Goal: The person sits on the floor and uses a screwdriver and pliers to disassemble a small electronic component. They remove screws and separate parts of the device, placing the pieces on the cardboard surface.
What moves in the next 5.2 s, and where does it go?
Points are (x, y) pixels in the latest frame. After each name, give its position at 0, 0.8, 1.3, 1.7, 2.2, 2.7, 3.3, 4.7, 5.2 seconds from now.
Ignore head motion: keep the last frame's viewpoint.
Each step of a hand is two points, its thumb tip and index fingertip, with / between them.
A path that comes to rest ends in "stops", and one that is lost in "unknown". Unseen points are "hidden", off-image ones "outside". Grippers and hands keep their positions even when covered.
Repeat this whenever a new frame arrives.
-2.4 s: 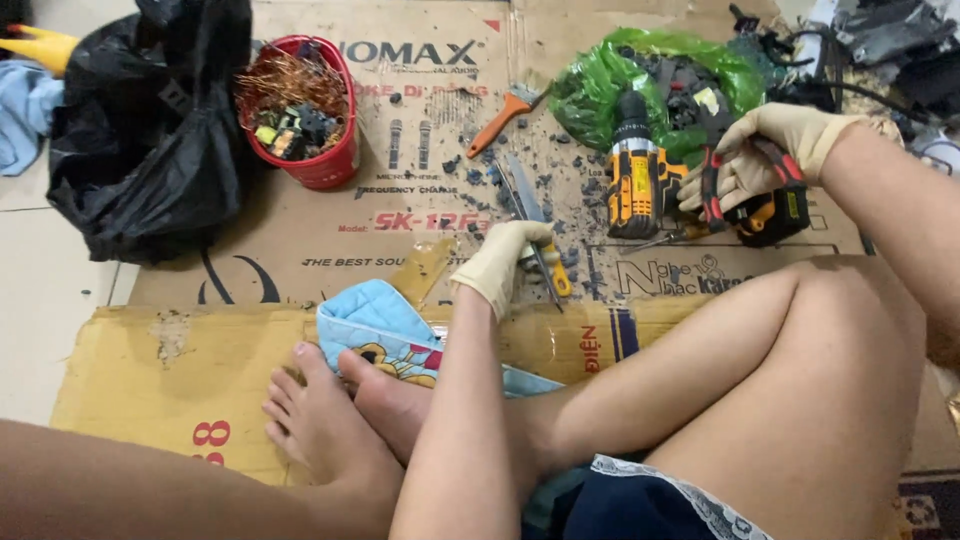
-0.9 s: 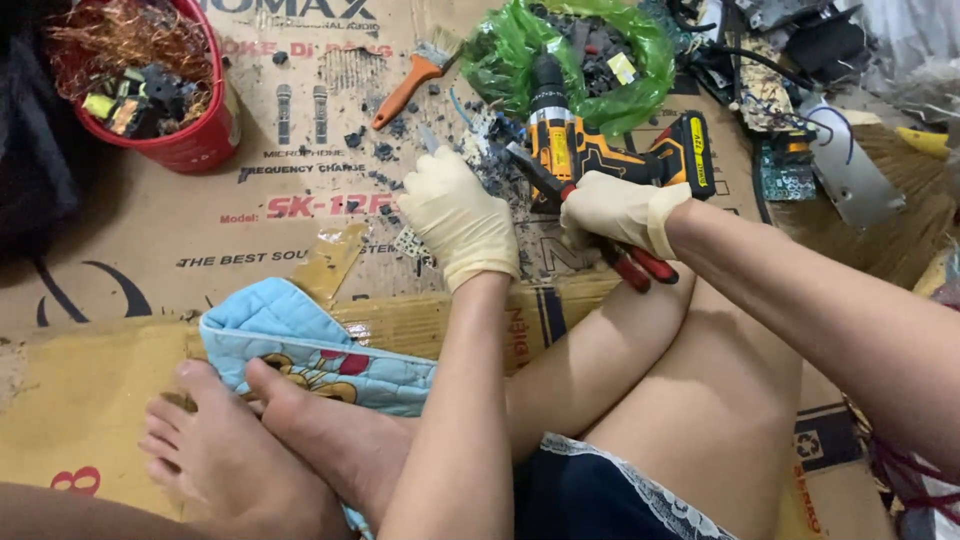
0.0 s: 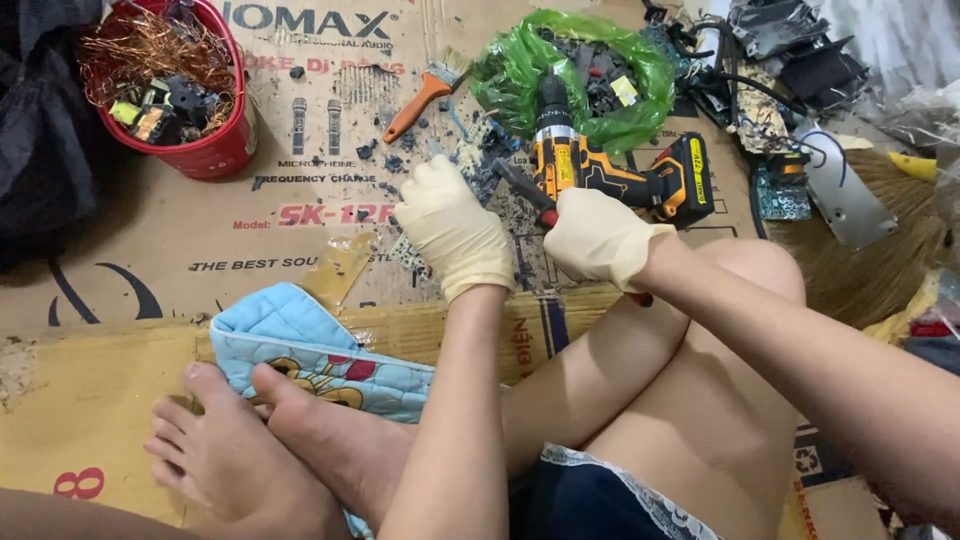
red and black pliers: (567, 225) (578, 211) (572, 213) (567, 196) (564, 223) (596, 236) (581, 196) (610, 237) (645, 143)
small circuit board: (458, 195) (469, 200) (453, 198) (455, 197) (461, 206) (467, 208) (476, 197) (507, 183) (466, 187)
left hand: (445, 186)/(450, 178) (465, 205)/(466, 198) (442, 168)/(445, 177) (438, 188)/(444, 187) (455, 198)/(452, 186) (464, 205)/(457, 189) (466, 191)/(466, 179) (530, 237)/(509, 186) (506, 215)/(471, 213)
right hand: (560, 228)/(570, 244) (572, 222)/(590, 215) (587, 224)/(585, 218) (580, 212)/(587, 180) (573, 239)/(570, 223) (593, 272)/(583, 247) (593, 224)/(592, 174) (612, 272)/(586, 255) (627, 145)/(622, 145)

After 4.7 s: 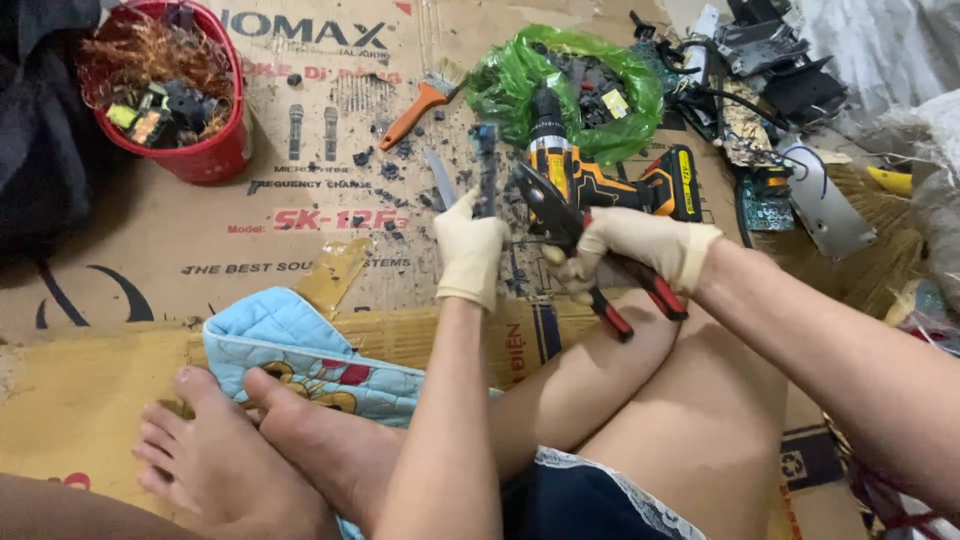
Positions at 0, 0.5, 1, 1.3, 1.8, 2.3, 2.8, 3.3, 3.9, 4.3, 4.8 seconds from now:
red and black pliers: (588, 247) (623, 155) (634, 134) (575, 238) (535, 259) (511, 254) stops
small circuit board: (485, 187) (443, 190) (411, 195) (343, 218) (377, 231) (385, 231) (377, 226) (374, 229) (368, 223) stops
wooden-handled flathead screwdriver: hidden (578, 227) (578, 227) (582, 228) (588, 229) (594, 230) (581, 211) (451, 245) (451, 231) (450, 232) (440, 234)
left hand: (507, 241)/(486, 190) (483, 220)/(448, 217) (456, 213)/(416, 214) (387, 246)/(343, 243) (402, 268)/(361, 245) (413, 266)/(373, 242) (397, 253)/(362, 234) (391, 256)/(363, 238) (378, 259)/(359, 237) (380, 256)/(358, 237) (378, 251)/(356, 236)
right hand: (587, 278)/(562, 261) (602, 153)/(596, 153) (621, 146)/(616, 152) (580, 254)/(581, 252) (550, 273)/(551, 248) (601, 238)/(595, 229) (589, 220)/(580, 210) (440, 254)/(440, 240) (443, 232)/(445, 236) (439, 235)/(436, 233) (427, 231)/(426, 241)

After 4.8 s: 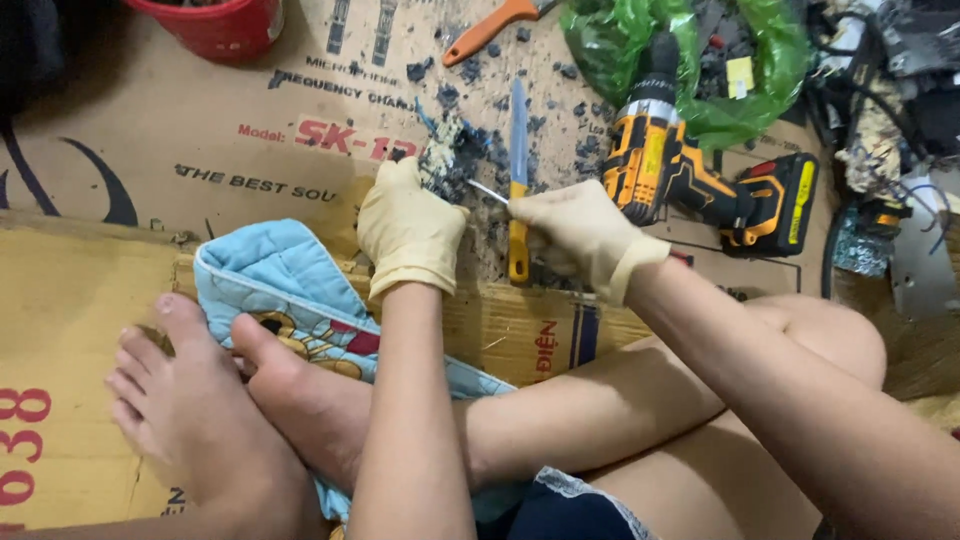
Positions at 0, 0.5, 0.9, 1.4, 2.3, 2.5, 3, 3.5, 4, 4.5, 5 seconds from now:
small circuit board: (442, 172) (447, 169) (459, 172) (458, 169) (460, 166) (456, 164) (445, 168) (423, 162) (435, 164) (438, 159) (446, 149)
wooden-handled flathead screwdriver: (530, 213) (456, 175) (544, 188) (537, 198) (534, 189) (533, 179) (511, 215) (567, 214) (570, 244) (558, 272) (714, 307)
left hand: (450, 211)/(429, 184) (449, 206)/(426, 178) (457, 206)/(436, 179) (459, 206)/(438, 181) (458, 201)/(440, 179) (456, 202)/(438, 180) (448, 200)/(431, 180) (441, 236)/(417, 171) (442, 234)/(427, 171) (446, 196)/(430, 172) (446, 183)/(438, 170)
right hand: (516, 207)/(509, 215) (449, 190)/(444, 168) (547, 195)/(552, 230) (535, 207)/(535, 208) (533, 203)/(530, 201) (542, 191)/(533, 194) (502, 217)/(508, 228) (497, 216)/(517, 220) (475, 207)/(485, 212) (467, 233)/(471, 247) (568, 224)/(551, 242)

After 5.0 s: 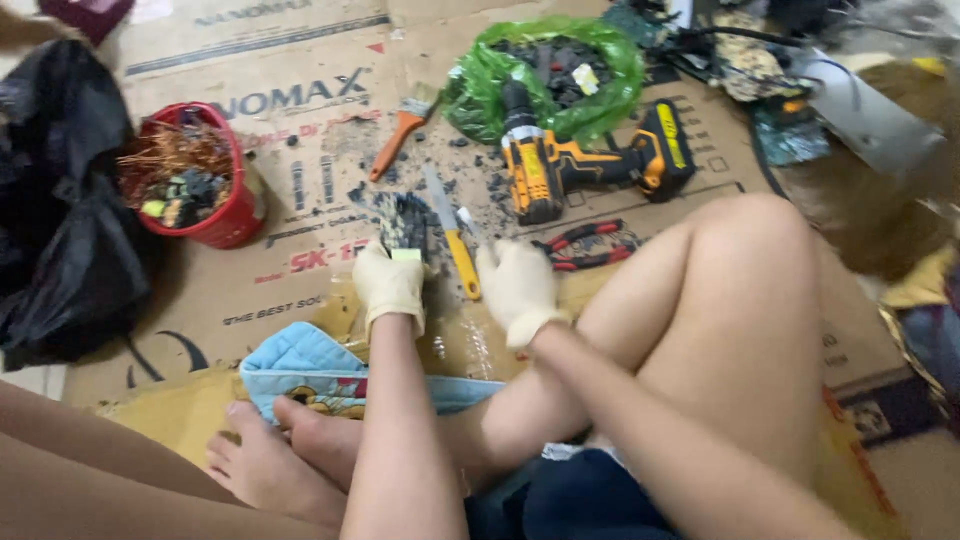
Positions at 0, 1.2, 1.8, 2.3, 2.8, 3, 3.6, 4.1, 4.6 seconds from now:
small circuit board: (402, 240) (532, 171) (519, 198) (525, 197) (519, 196) (517, 193) (515, 193) (515, 198) (520, 208)
wooden-handled flathead screwdriver: (486, 249) (593, 291) stops
left hand: (411, 261)/(405, 255) (511, 218)/(504, 172) (511, 223)/(495, 185) (519, 227)/(501, 208) (497, 224)/(493, 210) (496, 225)/(491, 209) (497, 225)/(489, 213) (497, 224)/(486, 219) (517, 273)/(500, 208)
right hand: (482, 247)/(489, 265) (538, 183)/(533, 201) (522, 217)/(526, 226) (523, 201)/(529, 206) (519, 198)/(526, 209) (519, 200)/(528, 211) (517, 200)/(515, 217) (521, 199)/(522, 212) (516, 184)/(521, 203)

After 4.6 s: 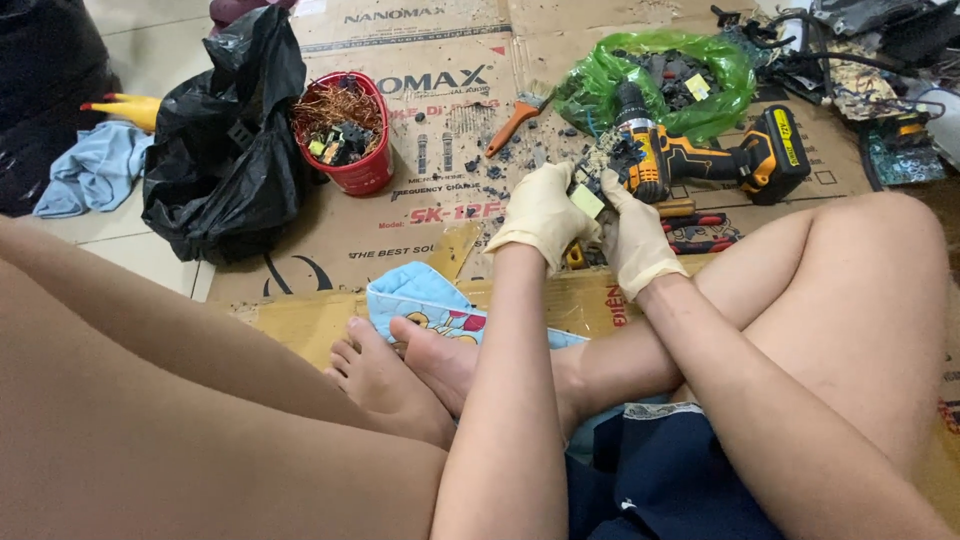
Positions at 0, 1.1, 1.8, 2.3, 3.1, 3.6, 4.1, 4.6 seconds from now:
small circuit board: (595, 183) (596, 199) (573, 202) (496, 243) (491, 256) (495, 256) stops
wooden-handled flathead screwdriver: (663, 210) (663, 210) (663, 210) (663, 210) (592, 226) (587, 225) (549, 220) (556, 216)
left hand: (588, 239)/(577, 184) (561, 169)/(555, 211) (536, 179)/(540, 216) (465, 234)/(470, 260) (443, 253)/(450, 267) (471, 254)/(466, 259) (464, 240)/(467, 262) (468, 244)/(474, 266)
right hand: (596, 158)/(596, 183) (616, 184)/(597, 217) (595, 182)/(583, 209) (577, 264)/(583, 260) (613, 256)/(642, 225) (625, 265)/(632, 243) (564, 282)/(562, 297) (551, 285)/(549, 315)

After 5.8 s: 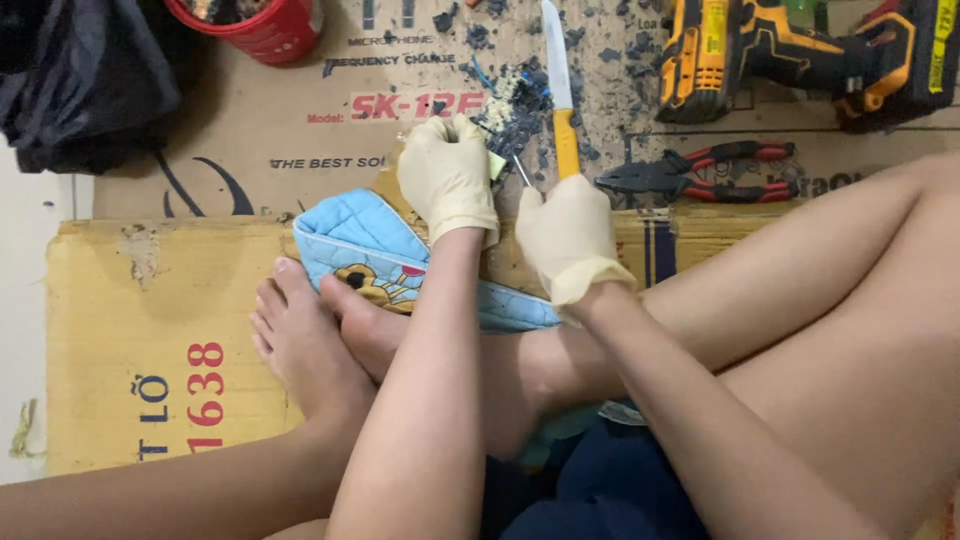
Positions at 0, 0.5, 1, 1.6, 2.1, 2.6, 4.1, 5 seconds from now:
wooden-handled flathead screwdriver: (535, 195) (537, 175) (576, 188) (552, 125) (524, 129) (530, 178) (565, 187) (564, 182)
left hand: (459, 121)/(468, 148) (462, 121)/(470, 148) (462, 121)/(467, 149) (445, 107)/(449, 146) (453, 111)/(453, 143) (453, 115)/(455, 143) (450, 112)/(459, 145) (462, 121)/(462, 153)
right hand: (526, 196)/(545, 212) (528, 169)/(555, 181) (575, 201)/(574, 187) (566, 139)/(561, 143) (529, 150)/(558, 155) (522, 187)/(538, 203) (564, 210)/(561, 189) (562, 202)/(566, 189)

